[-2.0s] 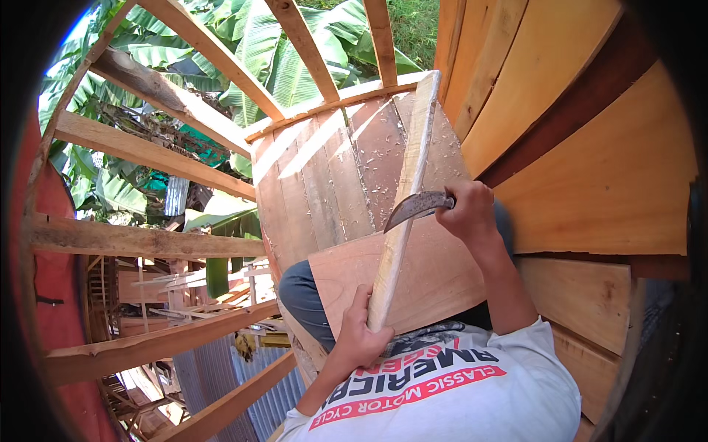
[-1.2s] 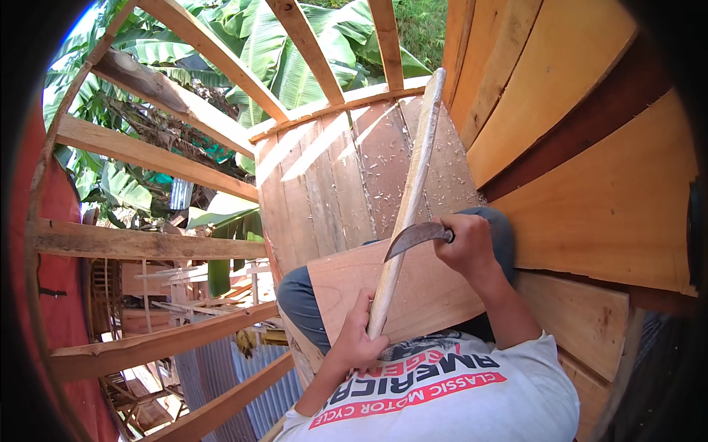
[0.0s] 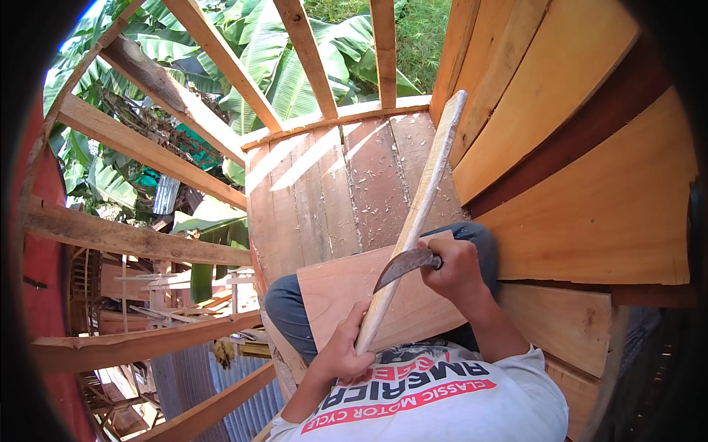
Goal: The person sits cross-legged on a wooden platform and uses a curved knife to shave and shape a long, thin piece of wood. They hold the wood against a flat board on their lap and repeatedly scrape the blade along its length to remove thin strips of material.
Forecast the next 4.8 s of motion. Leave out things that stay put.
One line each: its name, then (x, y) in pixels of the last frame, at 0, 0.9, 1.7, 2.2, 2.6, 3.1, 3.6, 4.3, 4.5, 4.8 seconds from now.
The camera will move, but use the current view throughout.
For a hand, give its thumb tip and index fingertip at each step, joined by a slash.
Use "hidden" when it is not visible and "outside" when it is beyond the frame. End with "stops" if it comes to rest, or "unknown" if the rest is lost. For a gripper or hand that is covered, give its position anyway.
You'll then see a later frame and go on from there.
long pale wooden stick: (416, 221) (411, 254) (354, 295) (357, 291) (362, 293) (366, 293) (367, 288) (360, 293) (357, 294) (362, 287)
curved knife: (412, 260) (481, 191) (363, 262) (365, 297) (359, 291) (355, 275) (359, 245) (355, 305) (359, 281) (356, 290)
left hand: (370, 354)/(378, 305) (352, 362)/(357, 315) (362, 374)/(369, 374) (359, 378)/(364, 380) (359, 377)/(362, 378) (361, 381)/(362, 385) stops
right hand: (419, 247)/(431, 257) (456, 192)/(465, 210) (382, 288)/(378, 276) (377, 293)/(385, 287) (374, 297)/(391, 290) (368, 293)/(388, 288) (369, 277)/(393, 276) (373, 299)/(397, 296) (378, 298)/(399, 293) (373, 292)/(396, 290)

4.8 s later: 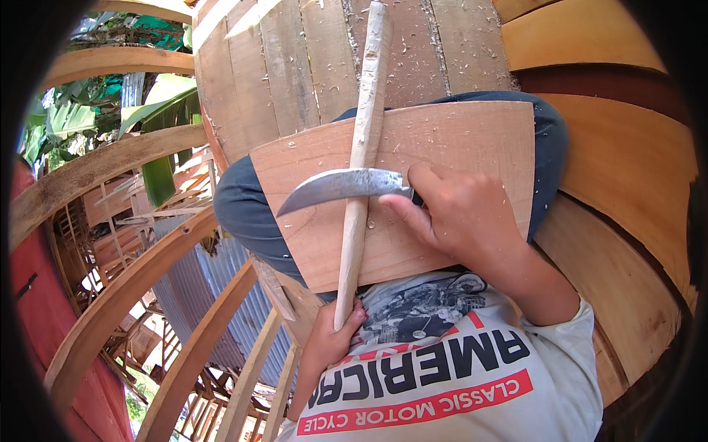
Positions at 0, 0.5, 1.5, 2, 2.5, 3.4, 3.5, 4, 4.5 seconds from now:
long pale wooden stick: (362, 166) (361, 163) (365, 165) (371, 162) (369, 162) (363, 175) (365, 170) (375, 166) (379, 164)
curved knife: (360, 182) (399, 102) (381, 127) (371, 168) (389, 129) (390, 138) (401, 108) (415, 88) (415, 77)
right hand: (392, 189)/(428, 186) (421, 141)/(450, 149) (411, 139)/(452, 141) (410, 156)/(447, 155) (420, 127)/(455, 134) (420, 147)/(451, 151) (435, 123)/(464, 132) (437, 113)/(471, 125) (439, 104)/(473, 118)

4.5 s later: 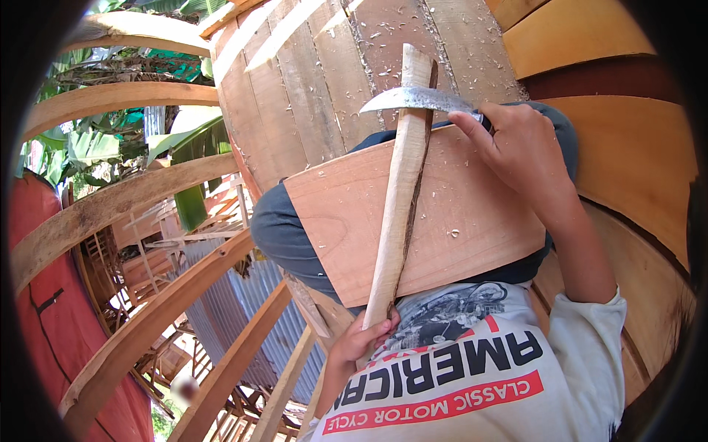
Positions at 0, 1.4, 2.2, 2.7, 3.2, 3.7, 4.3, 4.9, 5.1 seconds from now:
long pale wooden stick: (404, 182) (420, 183) (425, 190) (432, 188) (434, 199) (477, 100) (514, 109) (459, 97) (433, 99)
curved knife: (429, 99) (446, 114) (425, 164) (470, 88) (463, 107) (536, 104) (556, 108) (486, 178) (502, 178)
left hand: (389, 324)/(394, 323) (396, 319)/(399, 320) (400, 319)/(404, 322) (401, 319)/(402, 320) (399, 326)/(395, 321) (438, 259)/(400, 237) (493, 255)/(493, 235) (462, 253)/(458, 257) (457, 279)/(466, 274)
right hand: (452, 124)/(486, 133) (468, 139)/(506, 150) (461, 153)/(497, 155) (483, 128)/(506, 139) (491, 130)/(500, 144) (519, 154)/(494, 145) (504, 168)/(487, 141) (464, 189)/(473, 194) (471, 195)/(470, 197)

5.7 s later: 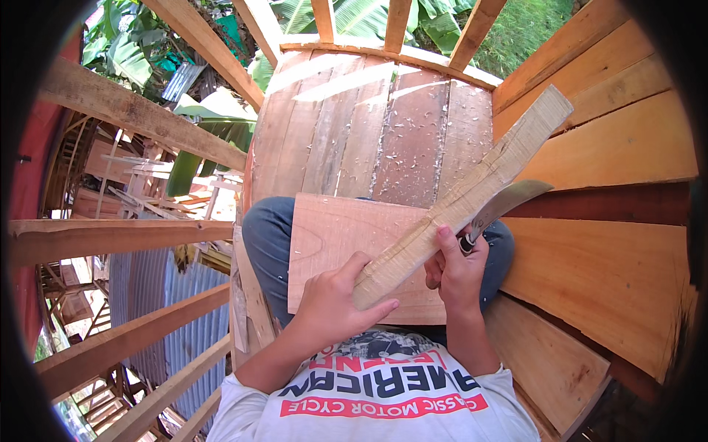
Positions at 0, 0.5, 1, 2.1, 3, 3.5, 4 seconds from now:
long pale wooden stick: (470, 199) (465, 197) (456, 204) (442, 200) (418, 192) (423, 197) (407, 181)
curved knife: (496, 208) (442, 261) (427, 277) (417, 272) (426, 236) (415, 245) (370, 276)
left hand: (393, 301)/(371, 273) (405, 307)/(392, 277) (394, 313)/(381, 287) (380, 307)/(369, 283) (370, 316)/(358, 290) (365, 314)/(353, 290) (361, 306)/(344, 288)
right hand: (441, 226)/(435, 232) (450, 262)/(464, 264) (432, 270)/(446, 268) (431, 260)/(450, 261) (421, 253)/(442, 256) (407, 260)/(438, 264) (384, 273)/(408, 270)

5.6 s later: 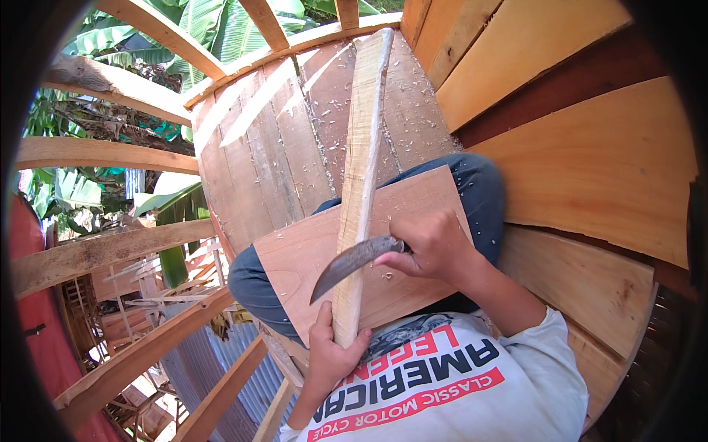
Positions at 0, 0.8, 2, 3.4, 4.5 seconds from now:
long pale wooden stick: (360, 186) (390, 193) (350, 187) (400, 190) (378, 189)
curved knife: (363, 253) (412, 149) (358, 214) (385, 265) (392, 219)
left hand: (370, 329)/(349, 312) (369, 338)/(352, 318) (339, 345)/(327, 317) (357, 346)/(344, 315) (351, 352)/(342, 320)
right hand: (380, 247)/(410, 234) (404, 183)/(427, 186) (364, 236)/(377, 224) (389, 262)/(413, 233) (402, 212)/(424, 204)

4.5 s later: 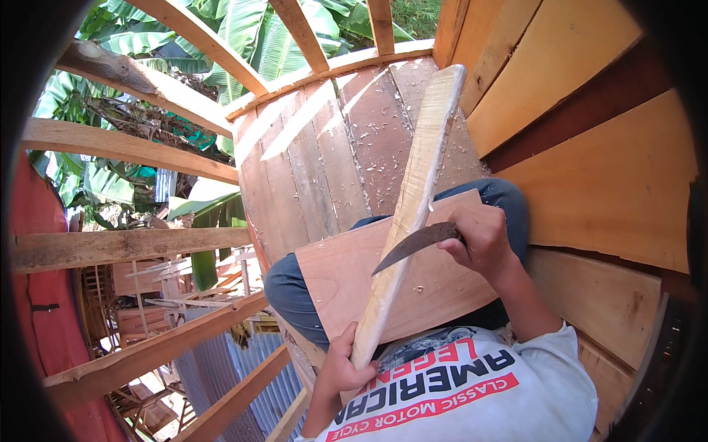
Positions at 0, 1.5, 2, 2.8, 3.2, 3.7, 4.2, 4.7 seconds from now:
long pale wooden stick: (412, 210) (386, 200) (405, 219) (406, 192) (404, 189) (404, 189) (409, 199) (414, 214)
curved knife: (425, 236) (417, 200) (419, 232) (469, 143) (483, 148) (444, 177) (463, 191) (490, 189)
left hand: (377, 360)/(371, 330) (360, 357)/(351, 332) (375, 348)/(378, 310) (370, 347)/(370, 311) (373, 346)/(365, 316) (375, 343)/(369, 313) (378, 357)/(376, 325) (377, 370)/(377, 338)
right hand: (434, 229)/(454, 224) (457, 234)/(460, 248) (446, 263)/(449, 264) (493, 190)/(487, 217) (494, 198)/(489, 221) (473, 228)/(468, 228) (473, 261)/(467, 243) (485, 270)/(474, 256)

